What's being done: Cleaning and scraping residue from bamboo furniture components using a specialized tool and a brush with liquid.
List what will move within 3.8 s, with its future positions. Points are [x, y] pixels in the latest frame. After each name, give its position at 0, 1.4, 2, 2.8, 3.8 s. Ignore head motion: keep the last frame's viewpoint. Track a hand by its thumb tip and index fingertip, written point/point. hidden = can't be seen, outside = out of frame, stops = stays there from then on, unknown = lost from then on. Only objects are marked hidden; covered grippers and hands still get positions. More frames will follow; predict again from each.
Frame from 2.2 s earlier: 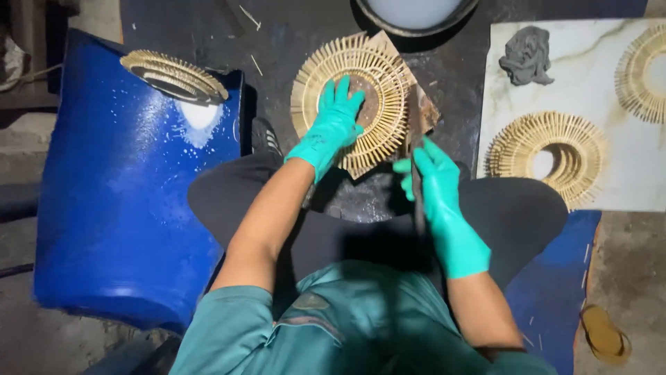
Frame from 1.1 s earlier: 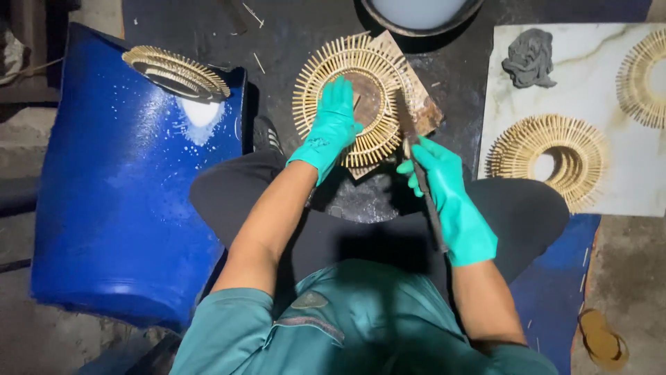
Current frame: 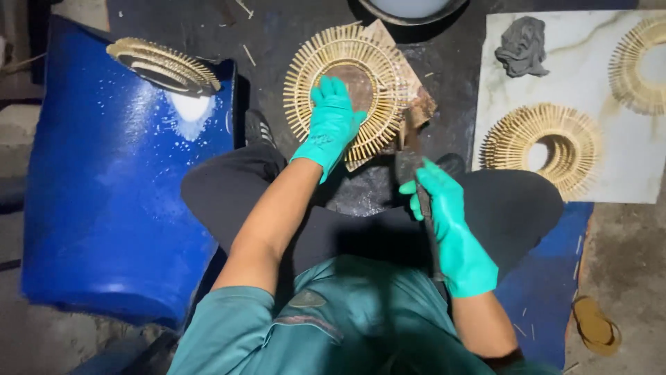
long dark metal blade: [421, 193] [413, 187] [416, 157] [418, 176] [423, 170]
left hand: [363, 116]/[336, 82] [360, 124]/[355, 81] [359, 120]/[349, 79] stops
right hand: [418, 171]/[419, 158] [415, 170]/[414, 158] [415, 157]/[417, 138] [417, 172]/[416, 159] [424, 165]/[430, 150]

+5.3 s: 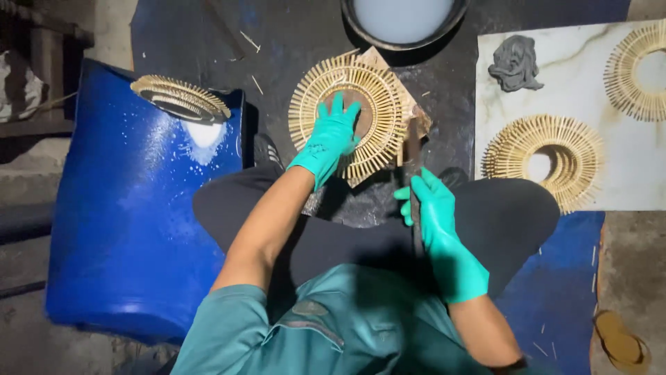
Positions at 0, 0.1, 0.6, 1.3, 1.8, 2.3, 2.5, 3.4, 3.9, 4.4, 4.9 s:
spoked bamboo ring with wooden center disc: [348, 116] [346, 110] [344, 113] [345, 114] [345, 112] [342, 112] [343, 115] [337, 122] [340, 119] [344, 119] [334, 118]
long dark metal blade: [415, 185] [414, 184] [413, 185] [415, 181] [411, 175] [408, 177] [422, 192] [389, 131] [371, 99] stops
left hand: [355, 138]/[357, 101] [356, 137]/[355, 99] [354, 133]/[347, 97] [353, 138]/[353, 103] [352, 138]/[354, 105] [355, 136]/[337, 96] [336, 127]/[327, 99] [320, 106]/[312, 100] [315, 112]/[313, 102] [293, 119]/[293, 113] [320, 138]/[299, 102]
right hand: [413, 177]/[409, 166] [413, 176]/[409, 166] [413, 175]/[407, 163] [414, 170]/[411, 158] [413, 173]/[416, 161] [410, 172]/[412, 159] [426, 158]/[436, 143] [358, 95]/[377, 99] [346, 90]/[364, 99] [377, 43]/[389, 52] [341, 85]/[363, 86]

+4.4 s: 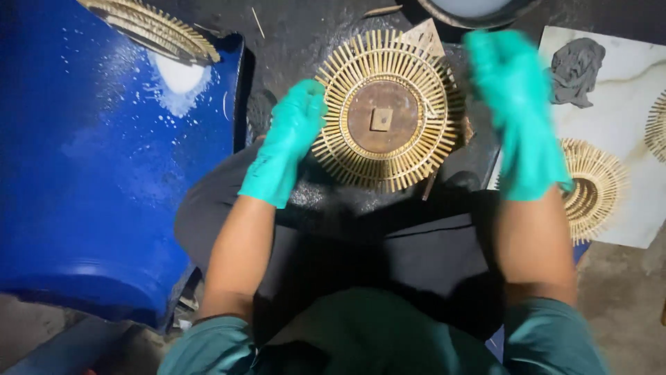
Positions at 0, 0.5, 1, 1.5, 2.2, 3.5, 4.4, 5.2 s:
spoked bamboo ring with wooden center disc: [384, 112] [374, 110] [386, 117] [384, 104] [380, 104] [360, 92] [365, 101] [372, 99]
left hand: [322, 99]/[322, 90] [349, 127]/[333, 79] [357, 135]/[347, 86] [332, 85]/[337, 65] [369, 168]/[387, 141] [298, 112]/[294, 96] [376, 143]/[386, 75] [370, 142]/[397, 70]
right hand: [469, 41]/[475, 51] [396, 74]/[421, 80] [394, 77]/[417, 78] [529, 19]/[515, 31] [467, 65]/[459, 73] [415, 88]/[421, 93] [417, 95]/[423, 100] [423, 96]/[429, 100]

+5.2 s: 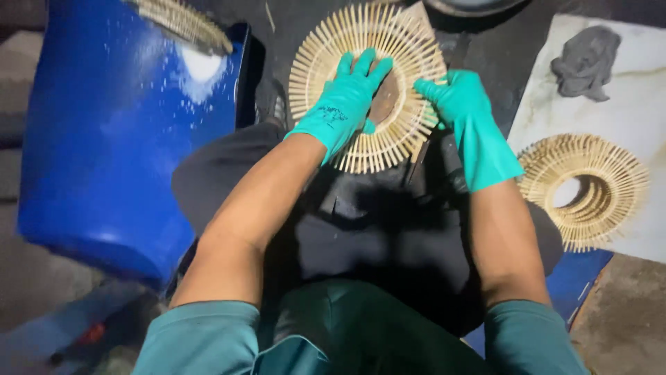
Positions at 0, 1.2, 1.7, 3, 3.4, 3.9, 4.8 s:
spoked bamboo ring with wooden center disc: [367, 89] [353, 116] [343, 101] [365, 116] [365, 123] [381, 138] [377, 131]
long dark metal blade: [429, 141] [429, 141] [429, 141] [429, 141] [470, 167] [487, 224] [491, 161]
thin bamboo brush stick: [417, 149] [417, 149] [417, 149] [417, 149] [452, 167] [401, 204] [446, 191]
left hand: [366, 132]/[391, 60] [352, 129]/[355, 102] [261, 86]/[286, 86] [360, 154]/[363, 102] [377, 143]/[377, 103] [430, 137]/[430, 125] [407, 170]/[410, 143]
right hand: [417, 86]/[424, 91] [444, 88]/[460, 100] [441, 87]/[428, 97] [427, 151]/[473, 134] [451, 160]/[462, 146] [471, 185]/[475, 172] [451, 171]/[452, 169]

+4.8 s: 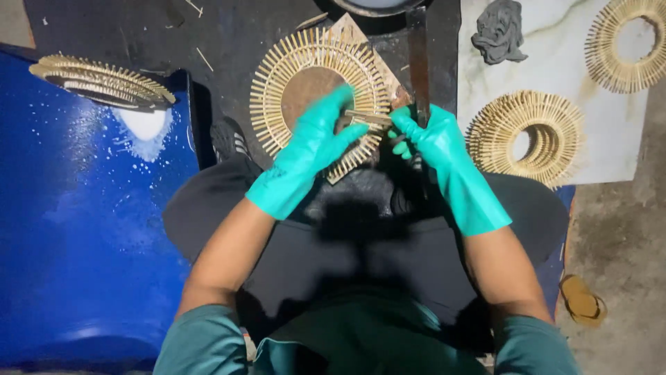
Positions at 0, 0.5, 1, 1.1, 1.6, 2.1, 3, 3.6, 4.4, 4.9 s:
long dark metal blade: [419, 83] [405, 75] [423, 73] [422, 71] [414, 68] [415, 73] [424, 70] [426, 71] [418, 73] [415, 79]
thin bamboo brush stick: [385, 121] [409, 114] [415, 108] [419, 107] [414, 110] [417, 112] [419, 108] [421, 107] [416, 111] [414, 112]
left hand: [359, 128]/[354, 101] [341, 148]/[323, 86] [334, 148]/[329, 94] [339, 141]/[320, 85] [333, 143]/[331, 89] [343, 142]/[328, 78] [335, 147]/[336, 93] [340, 149]/[335, 90] [343, 149]/[331, 86] [339, 150]/[337, 90]
right hand: [398, 116]/[401, 115] [404, 112]/[415, 109] [414, 106]/[425, 107] [413, 106]/[423, 108] [413, 108]/[424, 110] [409, 110]/[420, 110] [415, 108]/[422, 106] [416, 107]/[426, 105] [409, 109]/[419, 106] [408, 108]/[417, 106]

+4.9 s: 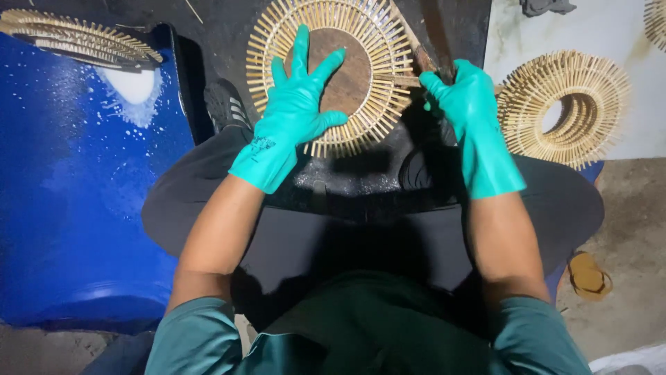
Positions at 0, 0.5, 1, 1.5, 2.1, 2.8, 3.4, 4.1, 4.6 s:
long dark metal blade: [439, 50] [535, 176] [469, 192] [472, 199] [467, 181] [467, 186] [463, 186] [534, 110] [517, 128]
thin bamboo brush stick: [432, 83] [418, 142] [387, 151] [395, 160] [398, 142] [402, 151] [397, 143] [451, 110] [431, 117]
left hand: [343, 124]/[342, 52] [344, 114]/[337, 47] [339, 109]/[339, 43] [331, 117]/[344, 55] [336, 115]/[343, 57] [328, 111]/[347, 59] [329, 112]/[348, 59] [343, 112]/[337, 48] [343, 121]/[344, 52]
right hand: [424, 74]/[435, 71] [433, 136]/[428, 126] [398, 148]/[389, 134] [401, 153]/[394, 142] [405, 145]/[401, 131] [401, 155]/[392, 138] [397, 153]/[394, 138] [440, 109]/[446, 101] [428, 109]/[431, 105]

